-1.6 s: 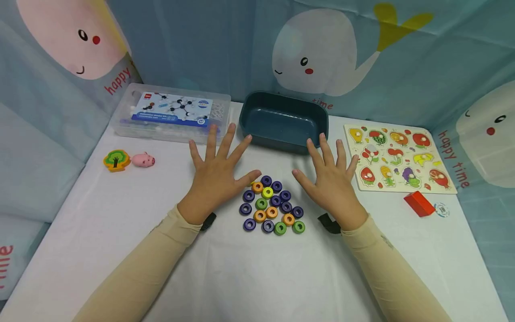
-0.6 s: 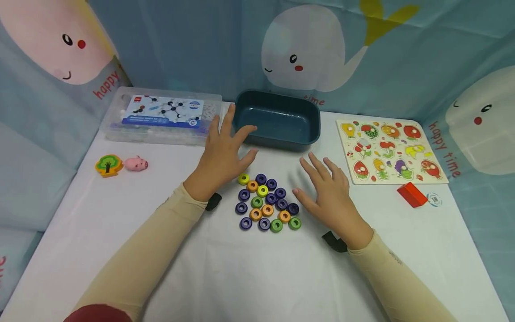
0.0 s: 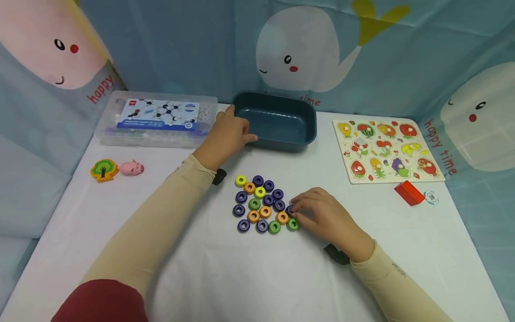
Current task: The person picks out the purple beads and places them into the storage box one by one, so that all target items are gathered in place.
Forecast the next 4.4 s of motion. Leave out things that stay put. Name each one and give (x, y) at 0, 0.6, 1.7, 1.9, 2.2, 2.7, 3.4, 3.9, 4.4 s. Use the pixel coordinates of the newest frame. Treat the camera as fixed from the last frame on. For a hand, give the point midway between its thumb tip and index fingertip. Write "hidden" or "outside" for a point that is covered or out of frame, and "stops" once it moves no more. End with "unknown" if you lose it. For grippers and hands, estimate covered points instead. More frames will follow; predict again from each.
purple ring bead: (291, 210) (291, 211) (295, 123) (295, 124) (289, 124) stops
purple ring bead: (278, 194) (278, 194) (278, 194) (278, 194) (278, 194) (277, 193) (294, 137) (294, 130) (293, 130)
right hand: (289, 217) (288, 218) (290, 124) (289, 123) (280, 154) (276, 200) (290, 145) (291, 132) (288, 129)

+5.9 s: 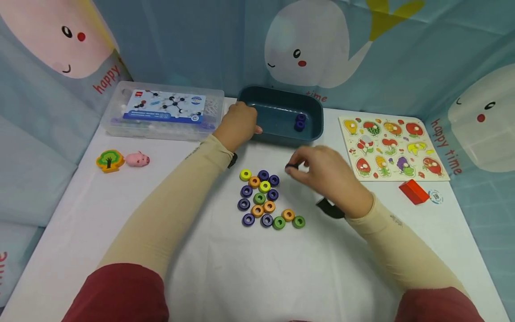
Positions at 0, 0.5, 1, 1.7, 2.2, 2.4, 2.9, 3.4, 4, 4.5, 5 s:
purple ring bead: (291, 167) (302, 128) stops
purple ring bead: (274, 181) (274, 181) (274, 181) (274, 180) (274, 180) (280, 157) (290, 122) (292, 129) stops
right hand: (285, 170) (295, 128) (292, 127) (271, 185) (269, 183) (277, 161) (287, 124) (288, 128) (269, 185) (267, 201) (267, 201)

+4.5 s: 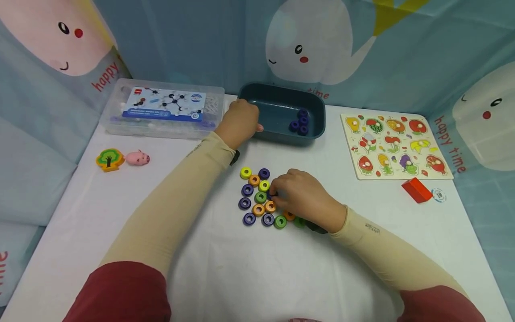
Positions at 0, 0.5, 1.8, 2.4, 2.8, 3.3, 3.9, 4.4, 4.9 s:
purple ring bead: (273, 194) (273, 194) (295, 119) stops
purple ring bead: (264, 174) (264, 174) (264, 174) (264, 174) (262, 173) (264, 174) (296, 107) (293, 113) (293, 112)
right hand: (268, 200) (269, 200) (292, 117) (263, 173) (260, 178) (262, 176) (291, 107) (290, 111) (289, 105)

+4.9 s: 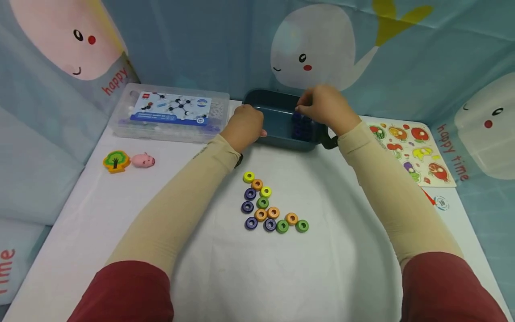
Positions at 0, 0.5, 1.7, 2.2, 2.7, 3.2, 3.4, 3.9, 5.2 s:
purple ring bead: (270, 225) (269, 225) (292, 120) (288, 131) stops
purple ring bead: (251, 224) (251, 224) (251, 224) (251, 224) (251, 224) (250, 223) (249, 230) (284, 136) (289, 121)
right hand: (292, 111) (266, 218) (285, 127) (283, 130) (274, 140) (248, 230) (247, 235) (278, 144) (256, 168)

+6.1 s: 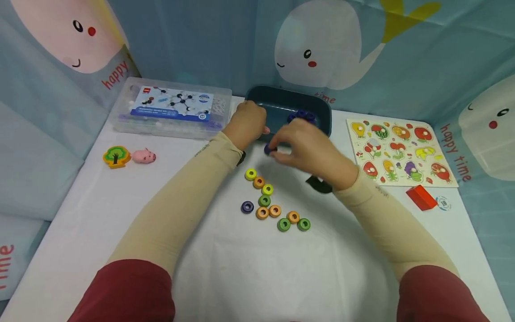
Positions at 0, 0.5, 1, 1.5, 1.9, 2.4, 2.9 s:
purple ring bead: (270, 149) (294, 109) (292, 112) (293, 111) (293, 111) (293, 111) hidden
purple ring bead: (247, 207) (247, 207) (247, 207) (247, 207) (247, 207) (265, 163) (285, 115)
right hand: (266, 153) (290, 106) (289, 110) (264, 152) (246, 212) (264, 168) (281, 116)

